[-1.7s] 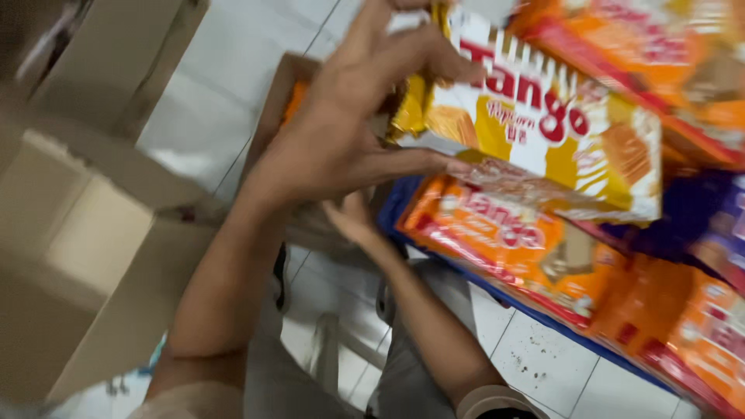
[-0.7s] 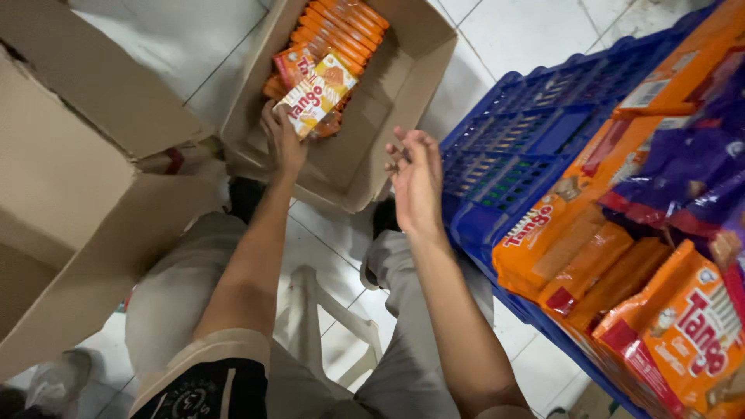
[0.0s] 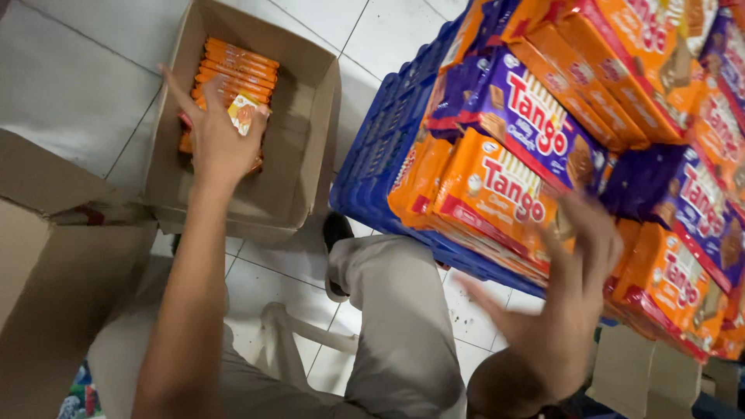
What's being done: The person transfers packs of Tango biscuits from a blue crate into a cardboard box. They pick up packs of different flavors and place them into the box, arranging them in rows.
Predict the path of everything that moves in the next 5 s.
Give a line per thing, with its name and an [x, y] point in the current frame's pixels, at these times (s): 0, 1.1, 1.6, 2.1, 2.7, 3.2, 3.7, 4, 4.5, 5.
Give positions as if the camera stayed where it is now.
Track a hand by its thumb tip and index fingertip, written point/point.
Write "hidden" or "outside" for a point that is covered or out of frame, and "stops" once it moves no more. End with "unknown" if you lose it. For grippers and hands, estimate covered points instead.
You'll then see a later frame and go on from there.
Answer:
stack of orange Tango packs: [617, 64] [617, 64] [621, 34] [607, 35] [281, 186] [288, 160] [285, 177] [285, 182] [284, 176] [284, 176]
left hand: [264, 118]/[229, 91] [276, 183]/[253, 166] [270, 175]/[246, 159] [263, 171]/[242, 159] [180, 153]/[156, 150] [191, 154]/[170, 147] [214, 150]/[188, 143] [212, 149]/[186, 143] [227, 146]/[205, 145] [265, 142]/[239, 136]
right hand: [453, 294]/[517, 236] [587, 164]/[683, 60] [569, 118]/[661, 31] [540, 141]/[700, 11] [254, 195]/[294, 178] [264, 156]/[296, 164] [269, 181]/[299, 165] [268, 174]/[285, 158] [241, 193]/[237, 159] [560, 17]/outside

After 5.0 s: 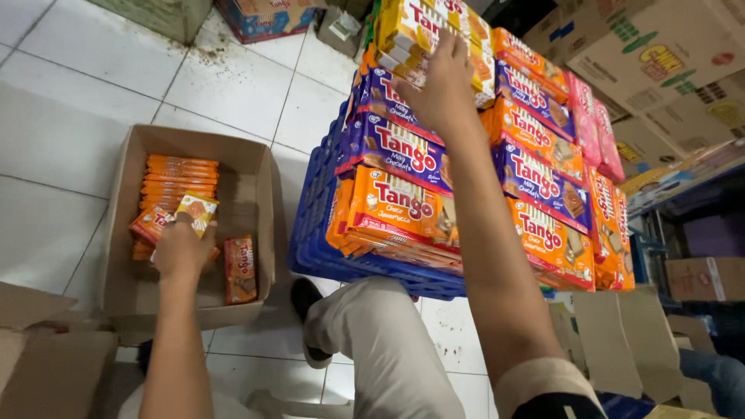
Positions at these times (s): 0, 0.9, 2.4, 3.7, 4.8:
stack of yellow Tango popcorn packs: [433, 37] [378, 27] [207, 278] [197, 294] [233, 194]
left hand: [214, 230]/[189, 231] [212, 220]/[193, 220] [189, 243]/[234, 249] [215, 284]/[228, 273] [205, 272]/[169, 273]
right hand: [395, 89]/[440, 37] [397, 47]/outside [241, 281]/[168, 303] [246, 310]/[209, 261] [225, 199]/[263, 193]

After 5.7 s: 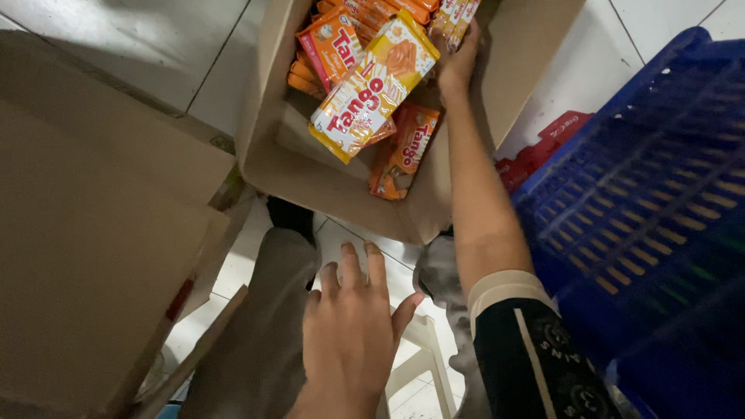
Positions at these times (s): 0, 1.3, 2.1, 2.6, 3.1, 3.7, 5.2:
stack of yellow Tango popcorn packs: [372, 85] [372, 85] [372, 85] [372, 85] [372, 85] [366, 90] [422, 171]
stack of orange Tango packs: [405, 151] [409, 152] [480, 60] [491, 30] [480, 39] [469, 64] [469, 64]
stack of yellow Tango popcorn packs: [454, 21] [438, 50] stops
left hand: [424, 298]/[368, 254] [396, 239]/[351, 202] [409, 255]/[363, 209] [426, 284]/[385, 232] [425, 288]/[384, 236] [400, 250]/[351, 208] [351, 189]/[308, 143]
right hand: [437, 18]/[473, 1] [389, 150]/[438, 140] [455, 39]/outside [449, 39]/[499, 10] [428, 73]/[475, 54] [370, 89]/[408, 90] [407, 162]/[445, 160]

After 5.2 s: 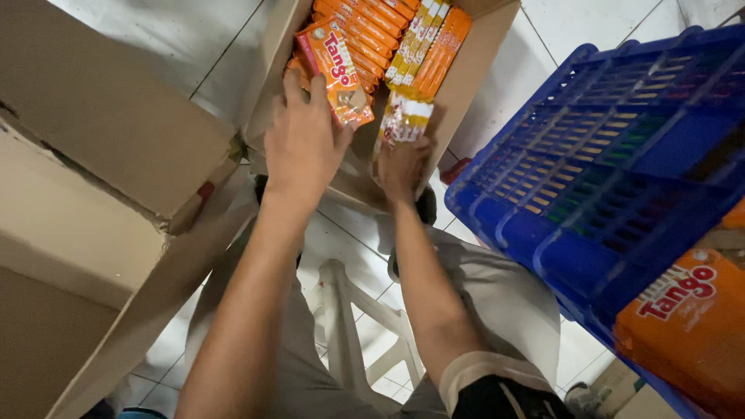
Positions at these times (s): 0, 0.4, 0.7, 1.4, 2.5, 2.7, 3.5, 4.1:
stack of yellow Tango popcorn packs: [403, 128] [389, 119] [385, 111] stops
stack of orange Tango packs: [338, 70] [338, 70] [338, 70] [336, 66] [411, 130] [404, 130] [407, 123] [411, 118]
left hand: [350, 134]/[321, 92] [358, 146]/[328, 109] [359, 153]/[331, 123] [361, 158]/[328, 134] [361, 165]/[327, 139] [359, 165]/[325, 140] [366, 170]/[330, 140] [371, 172]/[333, 140]
right hand: [388, 145]/[419, 145] [372, 136]/[404, 135] [368, 128]/[386, 124] [343, 100]/[373, 84] [393, 144]/[426, 131] [385, 150]/[418, 132] [358, 152]/[397, 125] [378, 130]/[386, 108]

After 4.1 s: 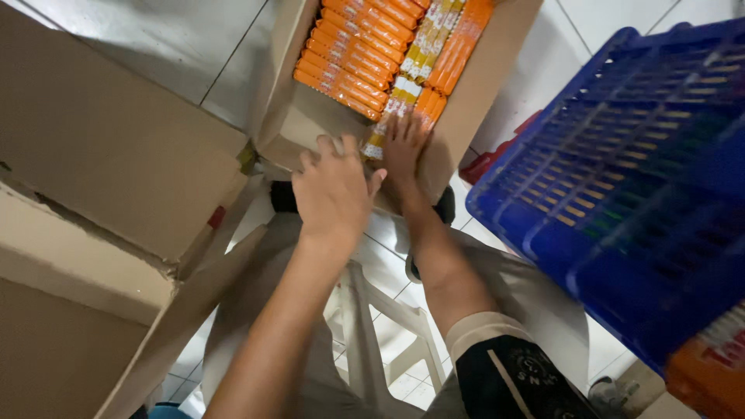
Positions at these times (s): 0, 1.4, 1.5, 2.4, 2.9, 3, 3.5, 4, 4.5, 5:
stack of orange Tango packs: hidden outside outside outside [386, 172] [375, 167] [334, 115] [335, 103] [328, 93] [322, 111]
left hand: [383, 183]/[342, 150] [505, 194]/[485, 179] [499, 191]/[480, 179] [351, 321]/[420, 293] [358, 185]/[332, 140] [347, 168]/[323, 126] [315, 122]/[266, 89] [305, 109]/[270, 94] [324, 119]/[285, 108] [354, 138]/[302, 97]
right hand: [390, 130]/[398, 107] outside outside outside [385, 253]/[448, 178] [402, 208]/[432, 130] [335, 143]/[355, 102] [341, 108]/[341, 85] [314, 95]/[301, 63] [374, 101]/[428, 68]

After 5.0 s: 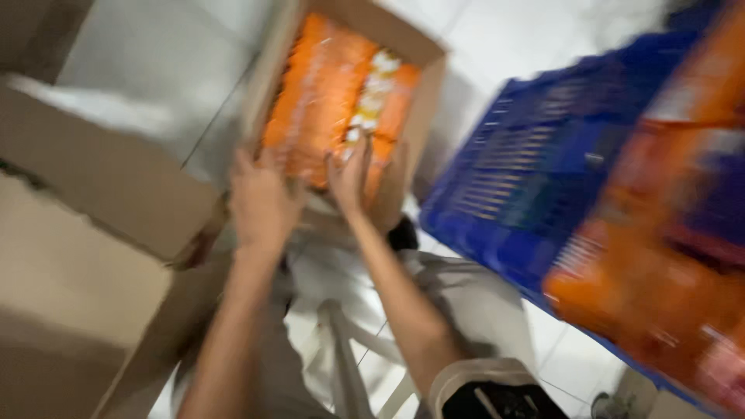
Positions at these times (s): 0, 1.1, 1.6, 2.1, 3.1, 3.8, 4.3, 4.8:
stack of purple Tango milky chocolate packs: hidden outside outside [427, 285] [313, 156] [328, 201] stops
left hand: [308, 181]/[265, 156] [394, 197]/[378, 174] [446, 236]/[440, 227] [398, 362]/[409, 242] [320, 156]/[300, 159] [400, 151]/[351, 127] [403, 204]/[382, 191] [390, 197]/[382, 186]
right hand: [324, 155]/[360, 127] outside outside [402, 347]/[499, 275] [388, 200]/[396, 178] outside outside outside

